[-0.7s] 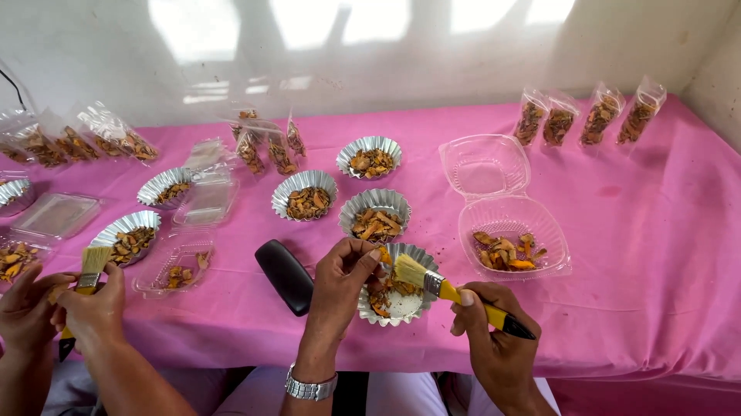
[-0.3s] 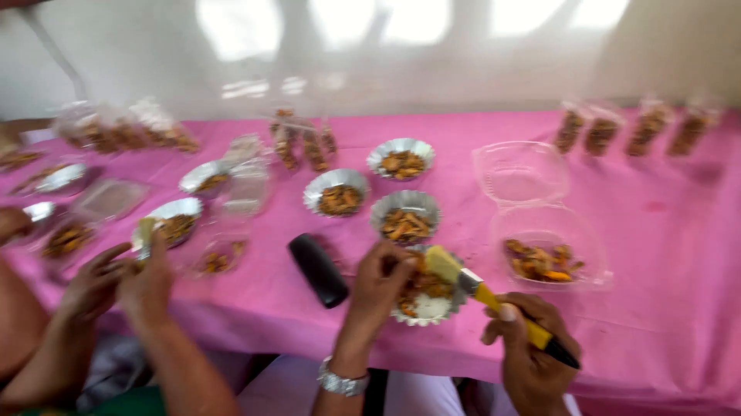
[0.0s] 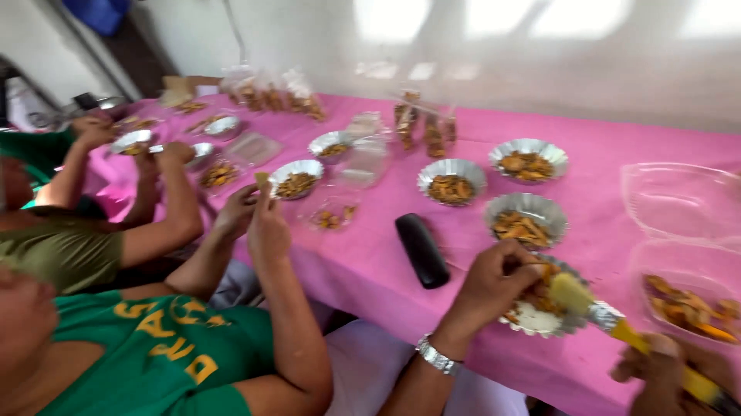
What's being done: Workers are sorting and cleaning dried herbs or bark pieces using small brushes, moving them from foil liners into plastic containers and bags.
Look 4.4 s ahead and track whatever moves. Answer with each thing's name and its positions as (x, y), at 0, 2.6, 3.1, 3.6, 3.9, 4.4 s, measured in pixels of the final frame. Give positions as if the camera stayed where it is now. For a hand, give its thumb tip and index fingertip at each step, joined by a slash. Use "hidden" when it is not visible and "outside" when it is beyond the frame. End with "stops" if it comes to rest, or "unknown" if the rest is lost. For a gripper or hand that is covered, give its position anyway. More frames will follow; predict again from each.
yellow-handled paintbrush: (634, 337) hidden (591, 322) (734, 335) outside outside
dried orange herb piece: hidden hidden hidden (594, 251) (663, 265) hidden
left hand: (543, 269)/(533, 271) (564, 260)/(565, 259) (531, 251)/(533, 244) (592, 243)/(587, 251) (658, 243)/(663, 235) (512, 270)/(515, 272)

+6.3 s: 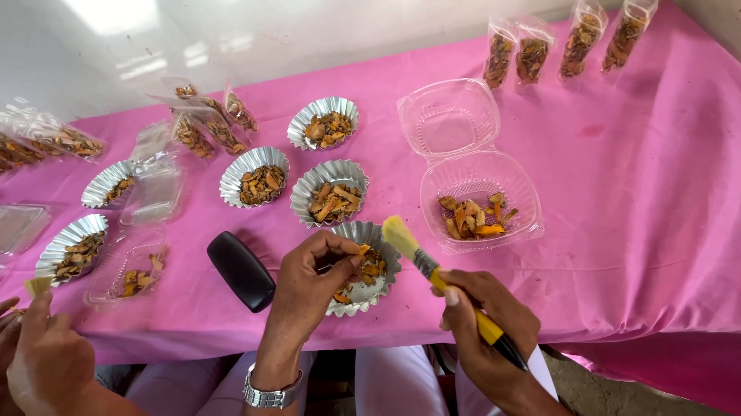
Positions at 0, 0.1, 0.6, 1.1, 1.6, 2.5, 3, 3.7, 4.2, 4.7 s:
yellow-handled paintbrush: (449, 289) (425, 304) (483, 262) (567, 246) (488, 271) (439, 285) (556, 258) (455, 281) (411, 302) (404, 296)
dried orange herb piece: (364, 250) (368, 247) (392, 237) hidden hidden hidden hidden hidden hidden hidden
left hand: (358, 259)/(359, 255) (358, 263)/(361, 257) (390, 243)/(390, 236) (377, 247)/(377, 253) (363, 257)/(361, 265) (364, 233)/(361, 237) (366, 236)/(367, 251) (351, 266)/(356, 266) (341, 250)/(344, 250) (345, 251)/(349, 255)
right hand: (450, 295)/(440, 279) (428, 307)/(419, 293) (485, 262)/(476, 250) (584, 241)/(573, 233) (494, 272)/(486, 259) (446, 286)/(436, 279) (576, 252)/(566, 252) (459, 287)/(455, 272) (409, 301)/(398, 294) (410, 301)/(400, 292)

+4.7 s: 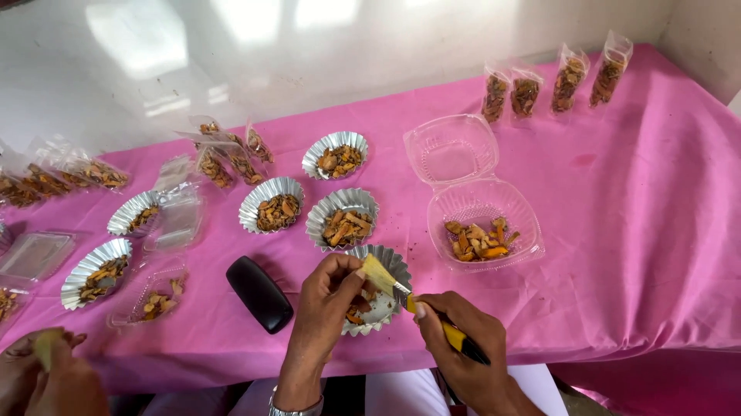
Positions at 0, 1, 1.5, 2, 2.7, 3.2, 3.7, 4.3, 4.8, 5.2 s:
yellow-handled paintbrush: (421, 310) (528, 260) (528, 267) (501, 278) (444, 304) (466, 287) (579, 263) (505, 282) (426, 307) (453, 288)
dried orange herb piece: (364, 269) (448, 228) hidden hidden hidden hidden hidden hidden hidden hidden
dried orange herb piece: hidden hidden hidden hidden (375, 265) (396, 255) hidden hidden hidden hidden
left hand: (363, 271)/(367, 275) (433, 238)/(443, 231) (383, 293)/(388, 287) (379, 293)/(381, 295) (371, 265)/(372, 274) (396, 254)/(391, 261) (369, 250)/(367, 262) (363, 280)/(366, 282) (357, 269)/(358, 279) (390, 253)/(394, 257)
right hand: (427, 314)/(418, 306) (536, 257)/(532, 253) (538, 259)/(532, 262) (505, 273)/(498, 271) (434, 308)/(426, 304) (468, 287)/(461, 283) (593, 254)/(585, 259) (509, 280)/(504, 279) (423, 308)/(416, 301) (463, 295)/(454, 289)

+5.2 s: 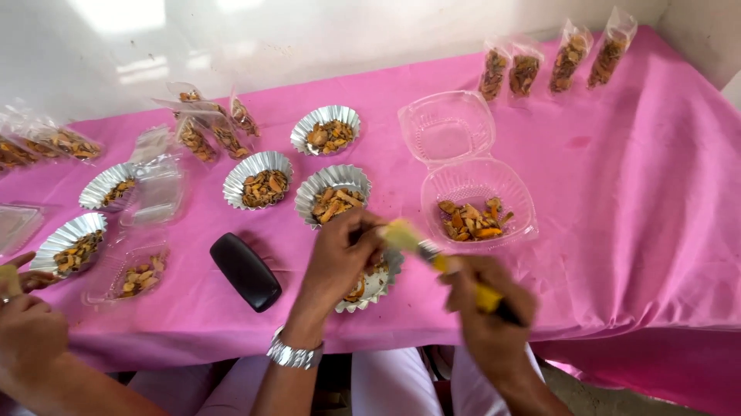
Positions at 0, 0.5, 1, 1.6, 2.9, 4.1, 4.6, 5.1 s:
yellow-handled paintbrush: (448, 267) (569, 248) (527, 256) (496, 267) (505, 264) (432, 284) (395, 293) (417, 294)
left hand: (383, 231)/(388, 235) (369, 222)/(379, 234) (369, 264)/(373, 266) (364, 272)/(364, 272) (309, 199)/(291, 200) (341, 263)/(343, 273) (343, 250)/(346, 263) (358, 265)/(360, 255)
right hand: (458, 273)/(449, 268) (586, 238)/(578, 239) (536, 249)/(532, 250) (501, 263)/(496, 264) (514, 275)/(508, 257) (427, 303)/(419, 276) (394, 308)/(388, 275) (415, 300)/(412, 264)

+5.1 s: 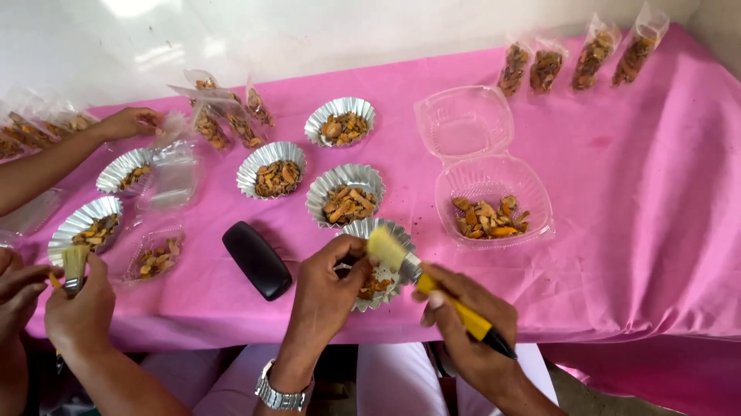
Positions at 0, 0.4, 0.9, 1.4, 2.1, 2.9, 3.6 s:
yellow-handled paintbrush: (435, 290) (490, 266) (601, 250) (554, 250) (476, 277) (420, 297) (442, 291)
left hand: (375, 258)/(378, 248) (385, 246)/(391, 243) (426, 212)/(425, 226) (364, 282)/(370, 282) (362, 274)/(367, 269) (360, 256)/(358, 256) (365, 264)/(366, 263)
right hand: (434, 296)/(432, 260) (485, 270)/(484, 244) (604, 250)/(603, 225) (558, 247)/(554, 225) (474, 284)/(471, 255) (416, 308)/(413, 275) (436, 300)/(433, 270)

